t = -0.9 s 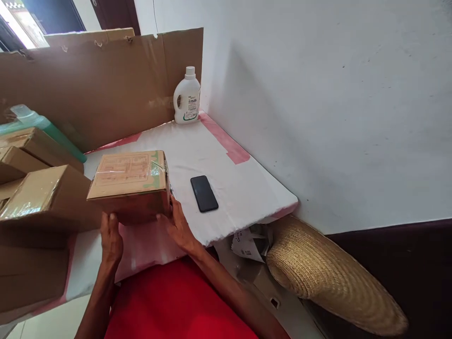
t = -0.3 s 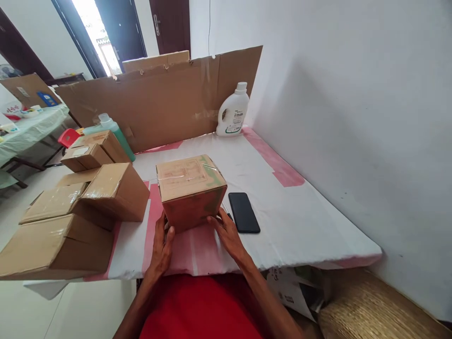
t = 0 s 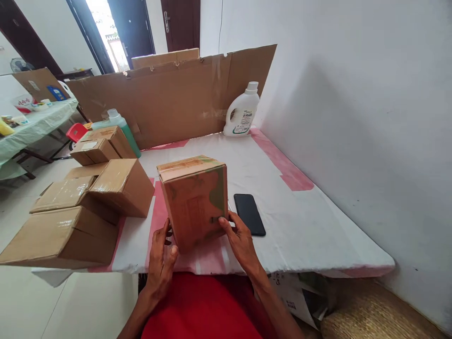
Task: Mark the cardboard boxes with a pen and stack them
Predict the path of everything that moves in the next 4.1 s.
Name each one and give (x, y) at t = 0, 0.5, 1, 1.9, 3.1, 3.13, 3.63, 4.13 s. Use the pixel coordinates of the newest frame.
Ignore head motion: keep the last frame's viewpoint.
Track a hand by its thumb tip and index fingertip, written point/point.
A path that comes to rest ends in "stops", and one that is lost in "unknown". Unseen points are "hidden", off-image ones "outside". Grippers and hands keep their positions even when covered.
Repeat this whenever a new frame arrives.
cardboard box with green print and a black-edged hole: (194, 202) (188, 202) (192, 194) (179, 183) (198, 223) stops
black and clear pen: (226, 205) (226, 205) (226, 205) (226, 205) (249, 197) (241, 199) (294, 149) hidden
left hand: (173, 244)/(169, 220) (177, 245)/(163, 214) (182, 235)/(157, 196) (160, 176)/(154, 163) (186, 222)/(176, 184) (186, 222)/(176, 185) (184, 223)/(172, 185) (182, 217)/(170, 183)

